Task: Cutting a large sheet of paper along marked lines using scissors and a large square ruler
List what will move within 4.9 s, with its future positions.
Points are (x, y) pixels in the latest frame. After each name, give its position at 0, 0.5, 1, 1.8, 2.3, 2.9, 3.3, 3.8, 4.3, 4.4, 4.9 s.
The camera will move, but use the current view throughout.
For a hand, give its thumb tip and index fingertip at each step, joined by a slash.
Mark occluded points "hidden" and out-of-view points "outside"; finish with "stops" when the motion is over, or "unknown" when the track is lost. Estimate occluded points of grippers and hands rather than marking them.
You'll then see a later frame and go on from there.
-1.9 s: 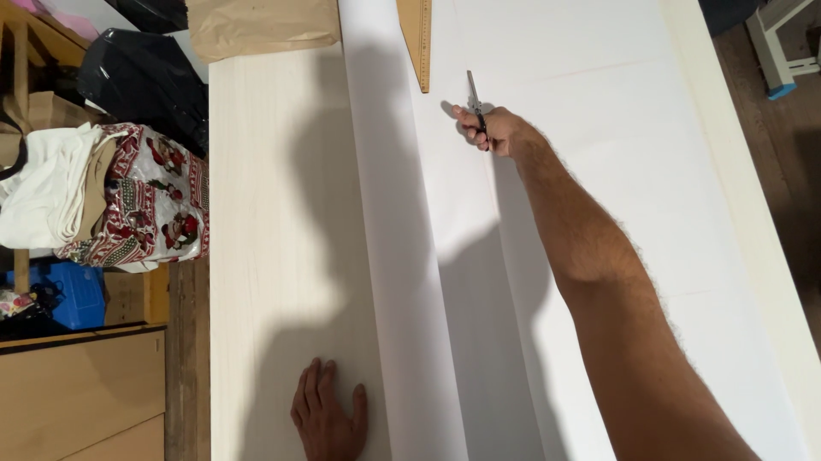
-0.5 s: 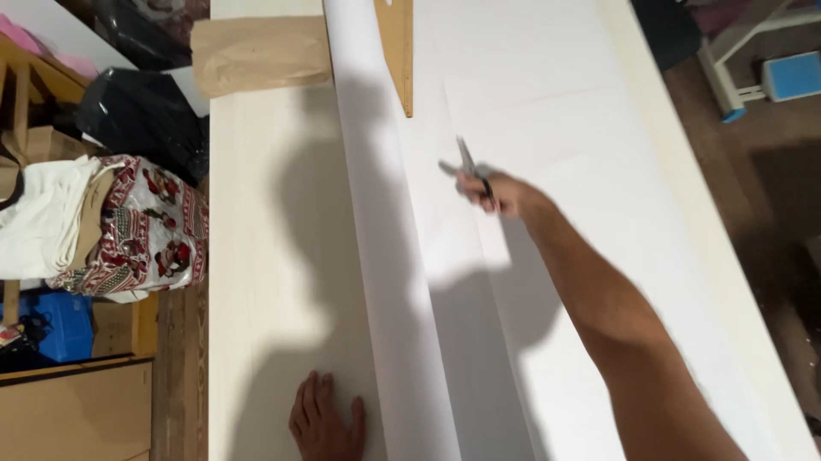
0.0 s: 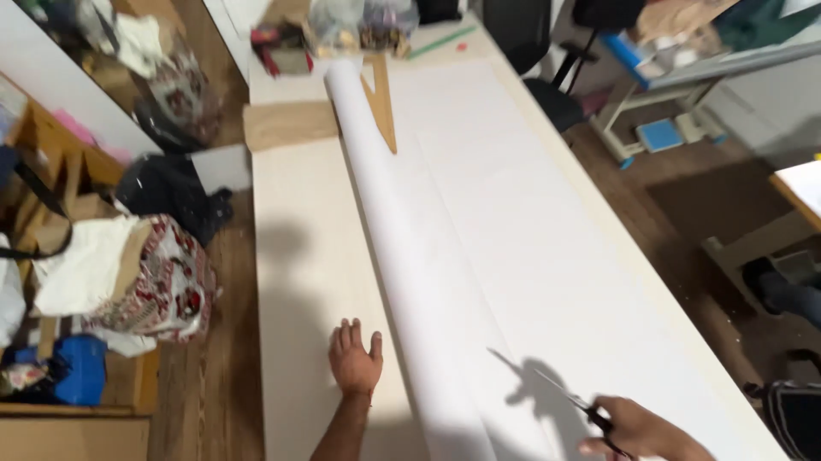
black-handled scissors: (580, 405) outside outside outside (96, 267) (312, 242) (319, 244) (374, 222) (416, 164) stops
right hand: (576, 444)/(587, 429) outside outside outside (50, 296)/(101, 279) (278, 255)/(308, 250) (284, 244)/(311, 250) (349, 219)/(371, 228) (401, 163)/(412, 174) stops

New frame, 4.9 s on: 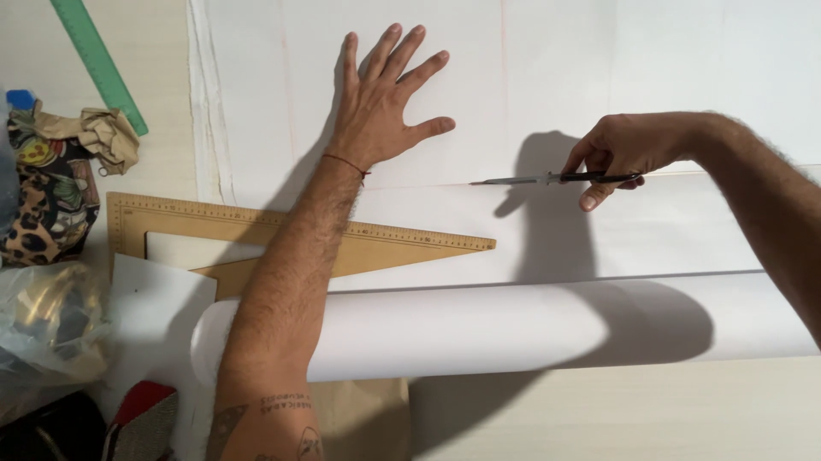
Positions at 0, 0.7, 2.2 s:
black-handled scissors: (555, 178) (499, 184) (460, 186)
left hand: (453, 123)/(444, 56) (437, 114)/(435, 57) (388, 86)/(372, 33)
right hand: (583, 213)/(567, 193) (524, 221)/(513, 199) (481, 224)/(475, 200)

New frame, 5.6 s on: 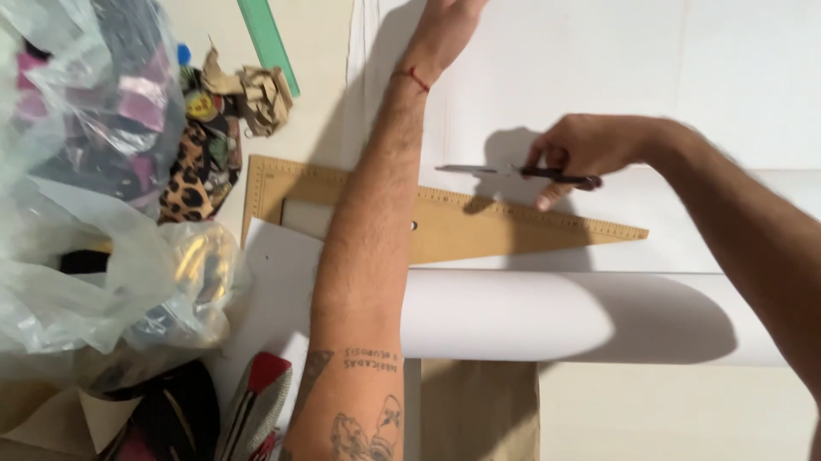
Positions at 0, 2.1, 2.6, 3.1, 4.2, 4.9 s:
black-handled scissors: (517, 172) hidden hidden outside outside outside

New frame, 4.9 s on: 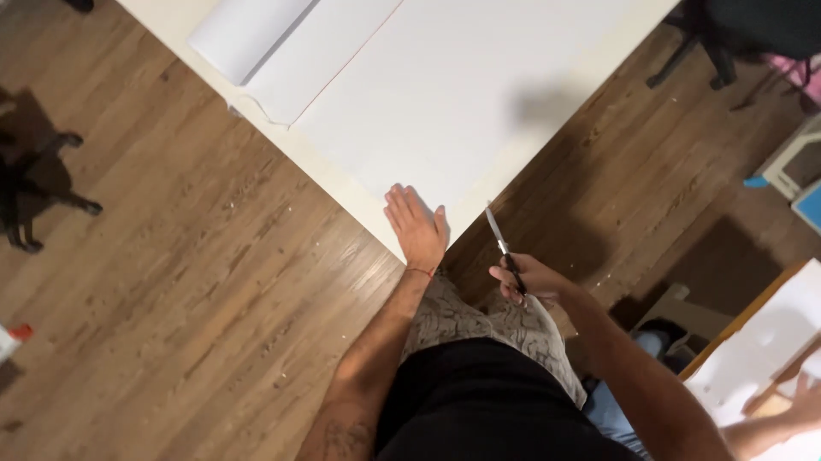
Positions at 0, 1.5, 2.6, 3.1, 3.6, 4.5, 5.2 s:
black-handled scissors: (505, 251) (501, 211) (492, 202) (485, 196) (476, 189) (460, 175) (442, 158)
left hand: (442, 208)/(408, 189) (433, 166)/(407, 157) stops
right hand: (492, 270)/(503, 272) (497, 233)/(509, 228) (486, 222)/(500, 221) (479, 216)/(493, 215) (469, 208)/(484, 206) (454, 194)/(470, 193) (435, 177)/(450, 177)

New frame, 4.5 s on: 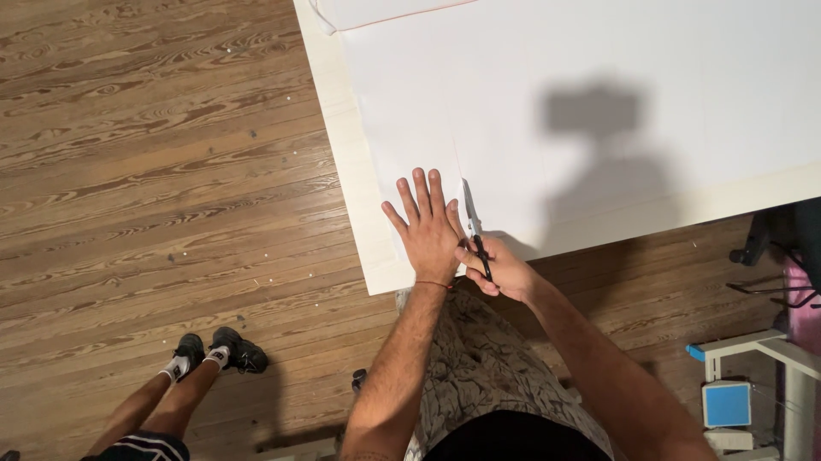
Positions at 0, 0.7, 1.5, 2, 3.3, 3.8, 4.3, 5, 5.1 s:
black-handled scissors: (475, 230) (469, 204) (464, 174) (460, 154) (450, 91) (445, 69) (450, 105) (574, 278) (573, 275)
left hand: (454, 202)/(434, 171) (455, 201)/(435, 171) (461, 211)/(433, 167) (478, 205)/(433, 167) (481, 201)/(432, 166) (480, 198)/(432, 165) (478, 199)/(429, 164) (488, 188)/(463, 163) (519, 180)/(488, 157)
right hand: (455, 247)/(471, 254) (448, 219)/(464, 227) (443, 191)/(459, 198) (436, 169)/(455, 178) (428, 109)/(446, 116) (422, 84)/(441, 94) (430, 126)/(446, 134) (559, 292)/(565, 301) (556, 289)/(562, 298)

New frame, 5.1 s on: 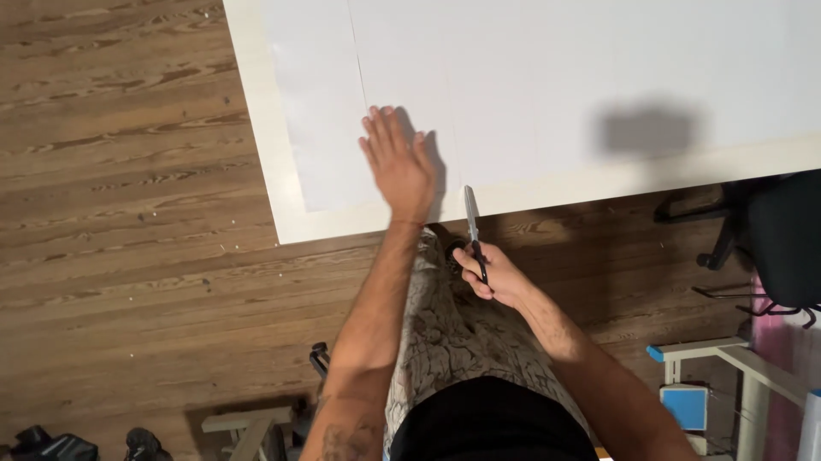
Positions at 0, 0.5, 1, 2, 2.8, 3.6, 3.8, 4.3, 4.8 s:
black-handled scissors: (475, 236) (470, 231) (467, 225) (466, 215) (463, 196) (458, 167) (458, 160) (457, 141) (459, 127)
left hand: (421, 134)/(389, 108) (436, 128)/(407, 101) (436, 125)/(406, 98) (438, 125)/(406, 99) (437, 125)/(406, 99) (437, 125)/(406, 99) (438, 125)/(406, 99) (448, 126)/(405, 97) (453, 130)/(405, 97)
right hand: (455, 248)/(464, 259) (449, 248)/(469, 256) (447, 243)/(467, 249) (445, 232)/(466, 240) (440, 209)/(457, 219) (438, 181)/(453, 195) (437, 172)/(451, 186) (433, 155)/(450, 166) (436, 144)/(451, 154)

